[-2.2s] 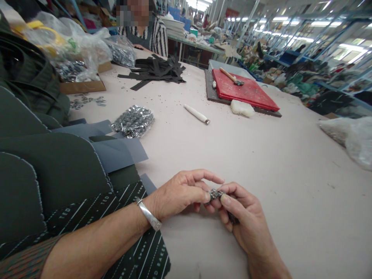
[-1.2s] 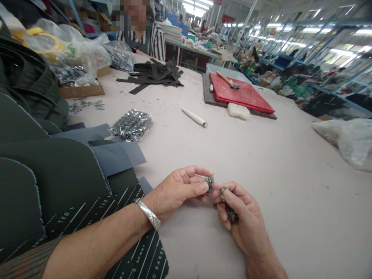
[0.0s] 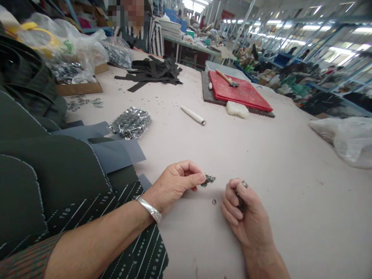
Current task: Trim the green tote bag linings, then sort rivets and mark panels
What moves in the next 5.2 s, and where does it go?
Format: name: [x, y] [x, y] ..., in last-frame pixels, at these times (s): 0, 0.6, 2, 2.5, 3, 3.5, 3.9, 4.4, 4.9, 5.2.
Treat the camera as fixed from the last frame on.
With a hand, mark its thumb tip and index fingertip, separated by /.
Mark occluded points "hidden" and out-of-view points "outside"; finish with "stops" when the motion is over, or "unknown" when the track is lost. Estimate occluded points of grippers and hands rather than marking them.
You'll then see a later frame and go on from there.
small cluster of metal rivets: [209, 181] [226, 189] [210, 181] [204, 178] [204, 176] [205, 182] [204, 183] [203, 181] [203, 179] [201, 177]
left hand: [211, 177]/[201, 179] [210, 186]/[205, 189] [212, 191]/[209, 169] [212, 186]/[206, 179] [208, 179]/[203, 173] [215, 190]/[206, 180] [213, 186]/[205, 178] [211, 182]/[203, 173] [210, 181]/[200, 170] [209, 182]/[200, 172]
right hand: [235, 184]/[231, 188] [221, 190]/[220, 191] [211, 193]/[211, 183] [210, 198]/[214, 180] [218, 197]/[218, 184] [212, 191]/[216, 185] [222, 192]/[220, 188] [223, 197]/[221, 194] [221, 193]/[220, 191] [221, 189]/[220, 196]

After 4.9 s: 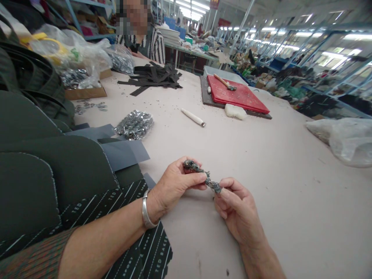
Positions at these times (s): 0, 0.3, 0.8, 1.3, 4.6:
small cluster of metal rivets: [204, 176] [202, 175] [201, 171] [198, 168] hidden
clear plastic bag of rivets: [135, 125] [135, 125] [135, 125] [135, 125] [164, 118]
left hand: [210, 177]/[201, 168] [210, 179]/[201, 170] [208, 176]/[198, 166] [201, 166]/[195, 155] [192, 148]/[194, 141]
right hand: [221, 189]/[220, 187] [221, 186]/[220, 193] [213, 187]/[210, 188] [217, 186]/[218, 190] [168, 118]/[175, 121]

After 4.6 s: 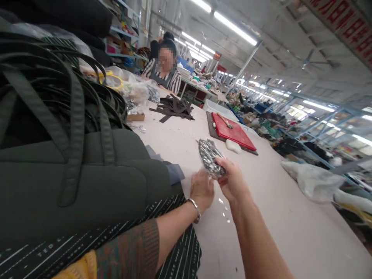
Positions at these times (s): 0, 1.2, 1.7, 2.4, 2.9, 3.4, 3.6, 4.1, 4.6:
clear plastic bag of rivets: [212, 158] [236, 220] [239, 224] [252, 236] outside hidden hidden hidden hidden
left hand: [218, 176]/[218, 171] [245, 213]/[236, 206] [251, 222]/[244, 217] [270, 246]/[250, 219] outside unknown
right hand: [215, 159]/[213, 158] [260, 248]/[259, 244] [262, 248]/[262, 248] [277, 258]/[278, 260] outside unknown

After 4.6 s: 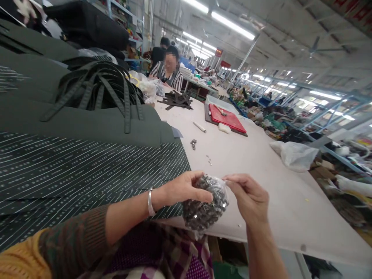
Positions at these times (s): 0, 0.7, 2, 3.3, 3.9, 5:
clear plastic bag of rivets: [205, 204] [203, 191] [205, 195] [205, 203] [206, 200] [207, 197]
left hand: [214, 199]/[214, 187] [210, 197]/[211, 182] [209, 182]/[213, 183] [211, 184]/[210, 187] [210, 183]/[207, 186] [210, 173]/[210, 176]
right hand: [228, 182]/[228, 183] [215, 186]/[211, 183] [217, 186]/[217, 174] [217, 189]/[220, 178] [219, 187]/[221, 181] [219, 180]/[223, 177]

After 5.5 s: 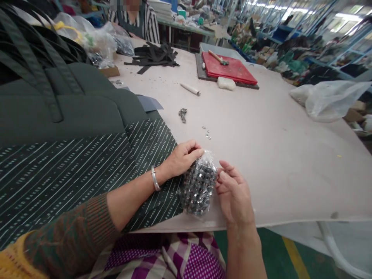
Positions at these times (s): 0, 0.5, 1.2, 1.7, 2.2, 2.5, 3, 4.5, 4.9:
clear plastic bag of rivets: [199, 185] [199, 184] [198, 183] [198, 183] [197, 181] [196, 180] [194, 178] [206, 194] [204, 211]
left hand: [204, 151]/[201, 156] [204, 151]/[201, 155] [204, 151]/[200, 155] [205, 151]/[200, 155] [204, 151]/[199, 154] [203, 151]/[198, 153] [203, 150]/[198, 152] [213, 165]/[212, 169] [219, 188]/[224, 186]
right hand: [220, 173]/[221, 163] [216, 173]/[219, 163] [217, 183]/[221, 163] [212, 189]/[221, 163] [208, 196]/[221, 164] [208, 200]/[222, 165] [207, 204]/[221, 166] [224, 182]/[223, 174] [228, 190]/[223, 187]

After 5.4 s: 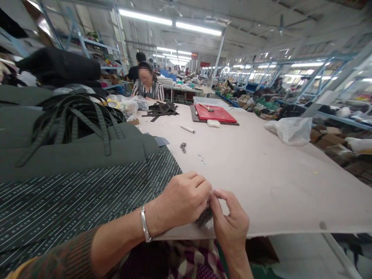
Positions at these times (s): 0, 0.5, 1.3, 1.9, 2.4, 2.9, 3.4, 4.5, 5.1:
clear plastic bag of rivets: [203, 212] [202, 219] [197, 214] [198, 216] [201, 202] [197, 193] [194, 195] [203, 188] [214, 178]
left hand: [207, 195]/[207, 197] [204, 197]/[202, 202] [197, 177]/[198, 179] [202, 186]/[202, 190] [196, 176]/[194, 184] [202, 195]/[202, 187] [193, 183]/[195, 190] [197, 178]/[201, 180] [197, 169]/[209, 173]
right hand: [213, 197]/[211, 195] [212, 196]/[209, 192] [207, 198]/[203, 195] [206, 200]/[206, 198] [218, 189]/[215, 193] [213, 183]/[214, 176] [210, 205]/[211, 222] [209, 201]/[211, 222] unknown

